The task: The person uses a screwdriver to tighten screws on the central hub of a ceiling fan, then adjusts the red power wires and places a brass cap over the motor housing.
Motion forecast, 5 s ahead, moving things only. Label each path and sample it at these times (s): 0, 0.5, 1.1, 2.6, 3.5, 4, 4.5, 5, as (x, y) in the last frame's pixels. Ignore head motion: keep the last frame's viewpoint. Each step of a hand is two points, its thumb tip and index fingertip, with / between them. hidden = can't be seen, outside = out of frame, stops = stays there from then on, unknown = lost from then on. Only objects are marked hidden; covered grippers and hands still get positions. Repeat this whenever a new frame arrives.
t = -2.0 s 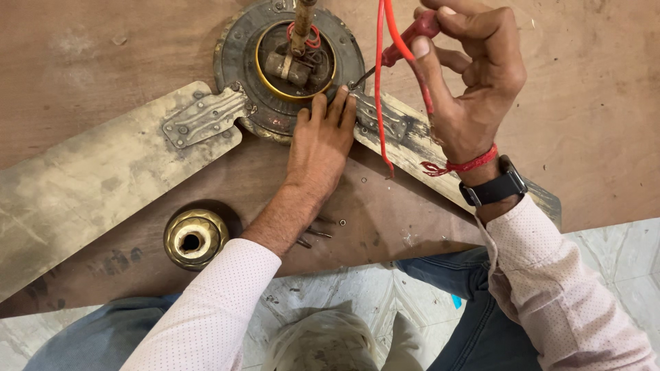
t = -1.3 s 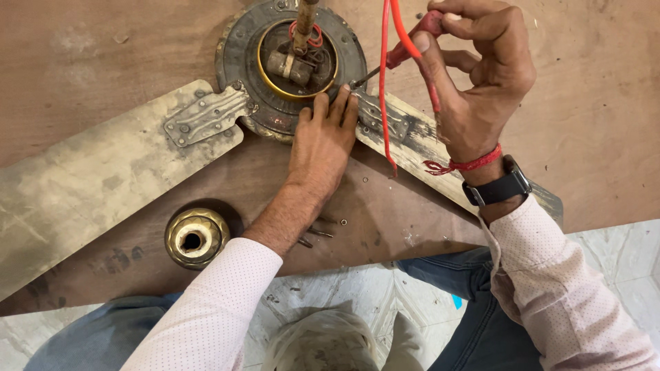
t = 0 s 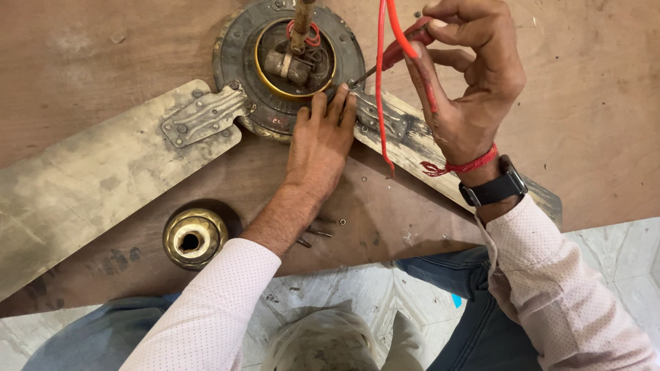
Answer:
right hand: (408, 43)/(438, 37) (412, 42)/(446, 30) (412, 43)/(447, 35) (417, 35)/(445, 26) (425, 32)/(438, 25) (413, 42)/(433, 23) stops

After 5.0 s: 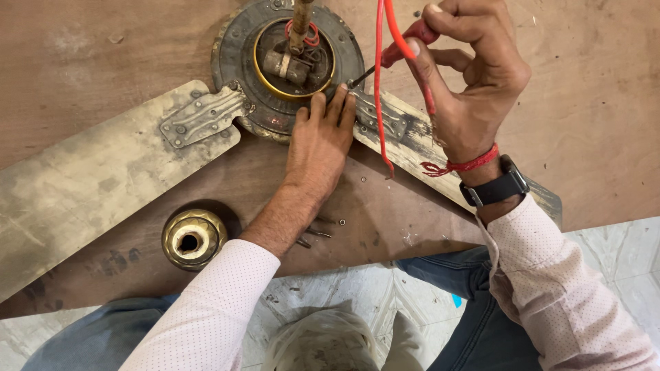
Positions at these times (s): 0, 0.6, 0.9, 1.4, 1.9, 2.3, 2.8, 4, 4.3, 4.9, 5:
right hand: (409, 41)/(429, 20) (417, 40)/(430, 15) (412, 37)/(429, 15) (412, 36)/(426, 19) (417, 34)/(431, 13) (418, 38)/(428, 20) (419, 36)/(426, 16) (430, 30)/(434, 10) (420, 32)/(445, 24) (423, 29)/(441, 19) (425, 31)/(442, 20)

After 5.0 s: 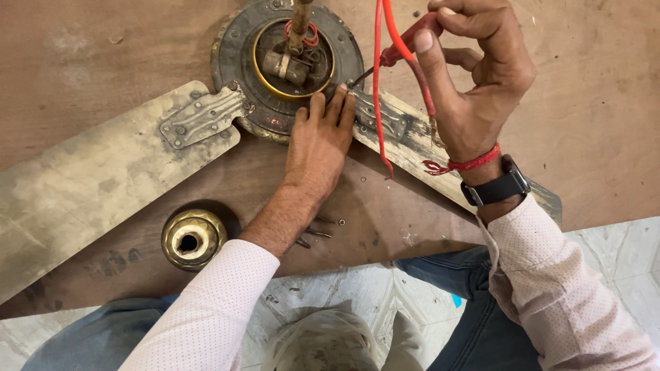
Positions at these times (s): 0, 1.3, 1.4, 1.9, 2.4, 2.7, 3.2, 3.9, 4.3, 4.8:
right hand: (427, 30)/(444, 19) (432, 32)/(445, 20) (430, 29)/(446, 17) (430, 28)/(447, 18) (418, 34)/(442, 30) (418, 33)/(445, 22) (413, 38)/(441, 18) (399, 50)/(438, 33) (400, 47)/(439, 29) (400, 52)/(431, 36)

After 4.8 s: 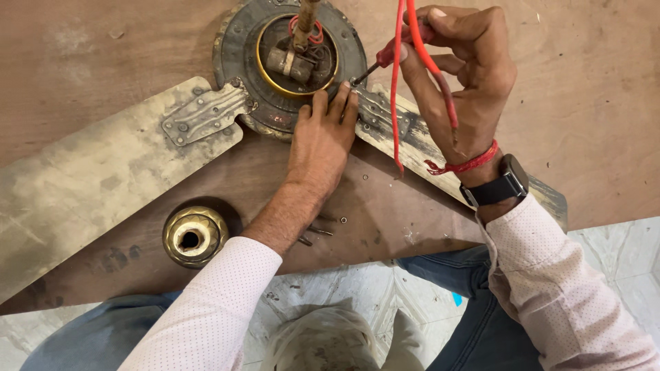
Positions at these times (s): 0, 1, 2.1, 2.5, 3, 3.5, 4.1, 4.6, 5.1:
red-handled screwdriver: (392, 52) (391, 53) (392, 59) (389, 65) (387, 69) (412, 73) (417, 91) (408, 109) (364, 139)
left hand: (341, 131)/(348, 92) (343, 129)/(349, 93) (339, 134)/(346, 97) (339, 134)/(347, 97) (338, 135)/(347, 96) (325, 152)/(342, 106) (308, 169)/(325, 114) (303, 147)/(305, 128) (305, 127)/(301, 104)
right hand: (406, 46)/(438, 30) (400, 45)/(442, 31) (399, 43)/(425, 39) (395, 47)/(424, 55) (389, 54)/(420, 55) (402, 76)/(443, 32) (421, 86)/(440, 45) (418, 95)/(423, 56) (351, 144)/(350, 121)

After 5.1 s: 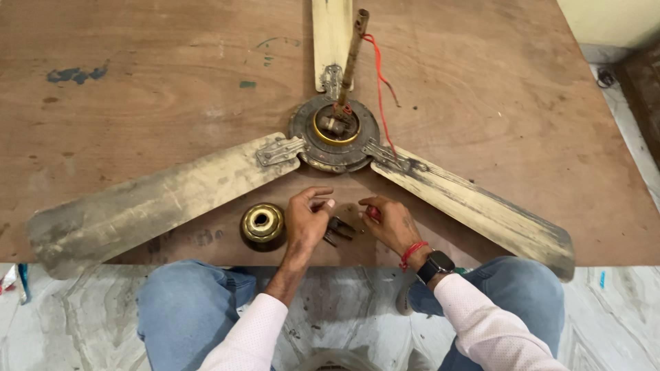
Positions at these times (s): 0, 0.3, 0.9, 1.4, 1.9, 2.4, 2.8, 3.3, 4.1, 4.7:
red-handled screwdriver: (372, 213) (372, 221) (383, 212) (382, 219) (385, 216) (404, 180) (400, 167) (395, 174) (390, 177) (390, 179)
left hand: (333, 203)/(331, 190) (336, 207)/(334, 194) (346, 211)/(344, 208) (352, 209)/(353, 205) (351, 210)/(352, 206) (355, 199)/(353, 181) (341, 201)/(351, 172) (334, 201)/(342, 185) (329, 209)/(336, 182) (328, 202)/(337, 184)
right hand: (363, 216)/(363, 202) (358, 223)/(356, 210) (359, 208)/(357, 200) (357, 215)/(358, 199) (360, 211)/(360, 202) (384, 176)/(385, 172) (384, 168)/(386, 161) (372, 184)/(386, 164) (375, 189)/(386, 167) (375, 190)/(387, 170)

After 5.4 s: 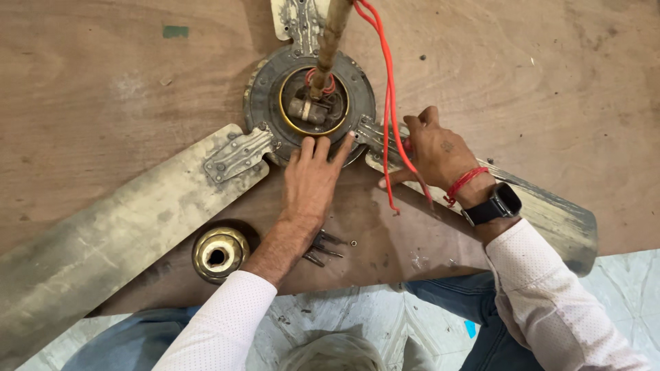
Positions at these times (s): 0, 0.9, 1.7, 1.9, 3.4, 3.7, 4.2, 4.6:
right hand: (384, 187)/(409, 124) (394, 175)/(405, 126) (394, 190)/(405, 130) (390, 187)/(405, 127) (387, 184)/(405, 125) (391, 186)/(407, 128) (393, 185)/(407, 126) (388, 187)/(409, 125)

